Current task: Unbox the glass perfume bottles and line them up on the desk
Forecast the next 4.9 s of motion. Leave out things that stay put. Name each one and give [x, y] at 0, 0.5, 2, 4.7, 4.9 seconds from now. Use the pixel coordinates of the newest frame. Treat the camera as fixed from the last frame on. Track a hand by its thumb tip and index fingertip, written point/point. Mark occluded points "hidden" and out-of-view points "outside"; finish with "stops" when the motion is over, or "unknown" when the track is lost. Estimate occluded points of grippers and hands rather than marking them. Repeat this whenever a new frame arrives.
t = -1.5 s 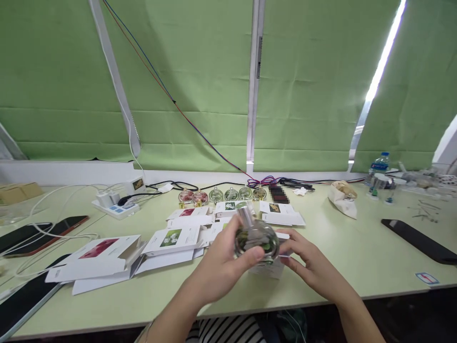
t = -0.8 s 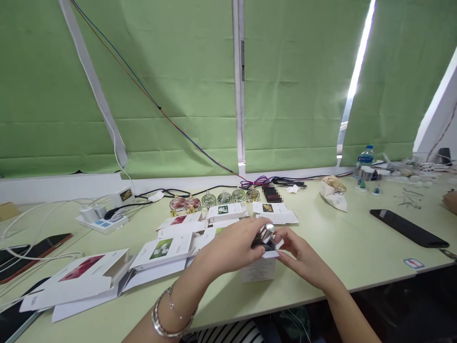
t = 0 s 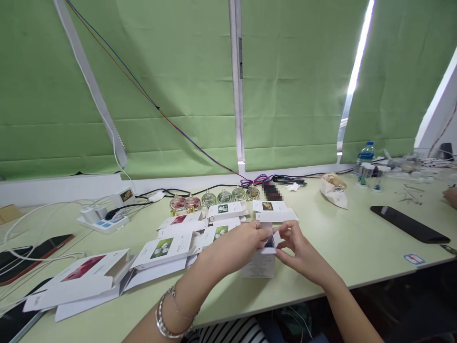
white perfume box with green picture: [260, 261] [260, 256] [258, 258] [153, 204] [154, 203]
left hand: [256, 244]/[270, 247] [259, 251]/[262, 238] [245, 241]/[249, 239] [152, 210]/[145, 199] [109, 269]/[129, 239]
right hand: [277, 248]/[282, 236] [276, 246]/[280, 240] [273, 241]/[269, 240] unknown

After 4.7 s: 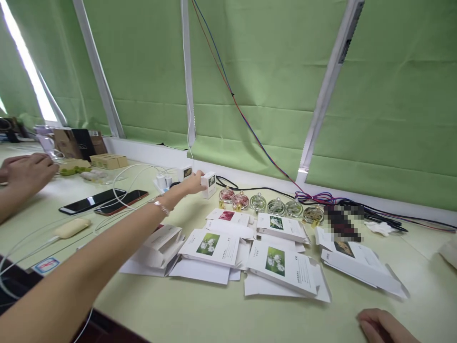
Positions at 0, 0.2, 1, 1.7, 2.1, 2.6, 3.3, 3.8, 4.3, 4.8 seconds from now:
white perfume box with pink flower picture: [156, 244] [156, 244] [167, 218] outside outside outside outside outside stops
left hand: [207, 191]/[203, 178] [166, 240]/[185, 213] [161, 214]/[175, 198] outside/[243, 300] outside/[212, 276] outside/[229, 321] outside outside/[231, 340] outside/[230, 342] outside/[230, 340]

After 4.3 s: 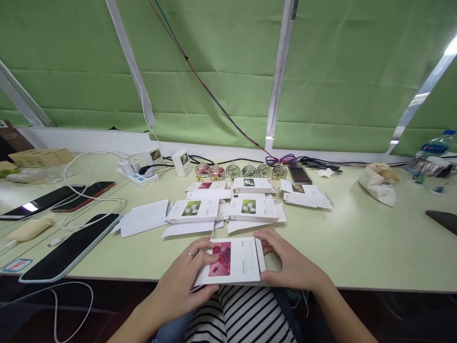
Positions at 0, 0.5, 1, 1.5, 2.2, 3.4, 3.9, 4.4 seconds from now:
white perfume box with pink flower picture: [228, 261] [228, 261] [228, 260] [227, 259] [231, 262] [309, 233] stops
left hand: [212, 281]/[216, 262] [211, 280]/[215, 261] [213, 281]/[216, 260] [213, 281]/[216, 260] [213, 293]/[218, 249] [211, 287]/[220, 251] [211, 292]/[219, 258] [147, 229]/[147, 199]
right hand: [263, 280]/[252, 236] [260, 285]/[253, 233] [259, 285]/[254, 237] [262, 272]/[256, 251] [261, 290]/[257, 229] [310, 258]/[304, 225] [365, 242]/[367, 229] [241, 282]/[235, 272]

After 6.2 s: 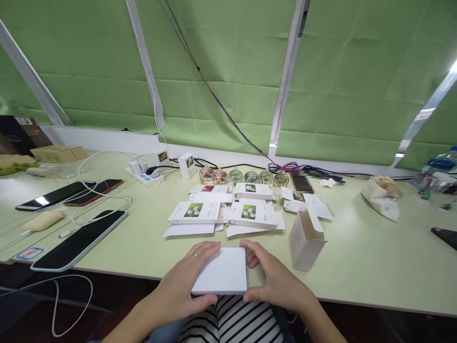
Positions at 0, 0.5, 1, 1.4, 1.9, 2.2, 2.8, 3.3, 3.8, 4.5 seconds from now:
white cardboard box insert: [221, 271] [222, 261] [220, 255] [221, 255] [224, 260] [222, 264] [228, 263] [227, 266] [229, 268] [226, 265]
left hand: [214, 294]/[221, 249] [195, 270]/[204, 228] [207, 260]/[209, 232] [203, 254]/[203, 240] [197, 279]/[209, 248] [200, 269]/[208, 254] [207, 282]/[218, 264] [210, 280]/[216, 257] [210, 290]/[215, 264] [209, 284]/[216, 262]
right hand: [245, 305]/[241, 243] [247, 290]/[244, 238] [251, 281]/[249, 232] [249, 270]/[242, 244] [250, 268]/[241, 246] [246, 278]/[238, 251] [243, 288]/[241, 248] [242, 294]/[241, 242] [241, 302]/[239, 248] [247, 298]/[240, 246]

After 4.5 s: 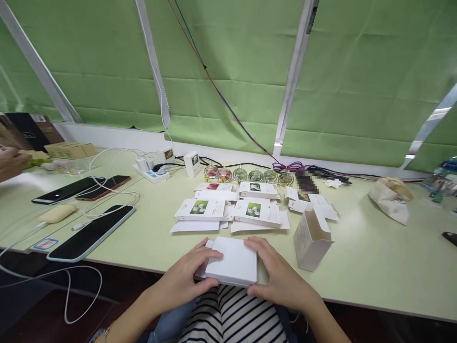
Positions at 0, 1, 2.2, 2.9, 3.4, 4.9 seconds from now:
white perfume box with pink flower picture: [313, 241] [313, 241] [313, 241] [311, 237] [300, 235] [301, 246]
white cardboard box insert: [231, 261] [231, 262] [237, 243] [233, 247] [257, 222] [303, 237]
left hand: [214, 279]/[221, 258] [213, 281]/[222, 259] [263, 273]/[261, 248] [257, 275]/[254, 250] [292, 256]/[288, 232] [312, 247]/[310, 241]
right hand: [251, 295]/[244, 243] [251, 297]/[242, 246] [250, 292]/[258, 226] [317, 233]/[314, 230] [300, 251]/[302, 217] [305, 250]/[305, 210]

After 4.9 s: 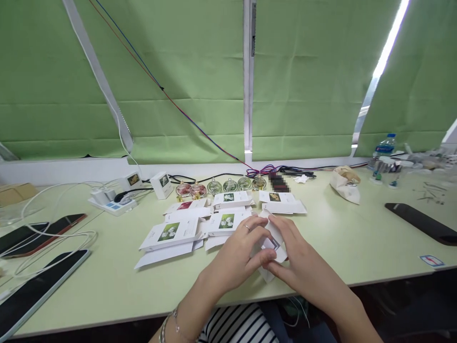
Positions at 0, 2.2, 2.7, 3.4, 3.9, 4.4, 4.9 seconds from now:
white perfume box with pink flower picture: [271, 252] [276, 241] stops
white cardboard box insert: [271, 242] [276, 232] stops
pink-tinted round glass perfume bottle: [184, 191] [184, 191] [183, 188] [188, 234] [221, 262] [227, 258] [229, 258]
gold perfume cap: hidden [178, 201] [179, 214] [183, 253] [196, 265] [211, 244] [199, 273]
left hand: [275, 251]/[274, 245] [178, 202]/[179, 201] [186, 200]/[185, 201] [189, 260]/[194, 261] [204, 276]/[209, 272] [223, 252]/[228, 248] [197, 271]/[204, 273]

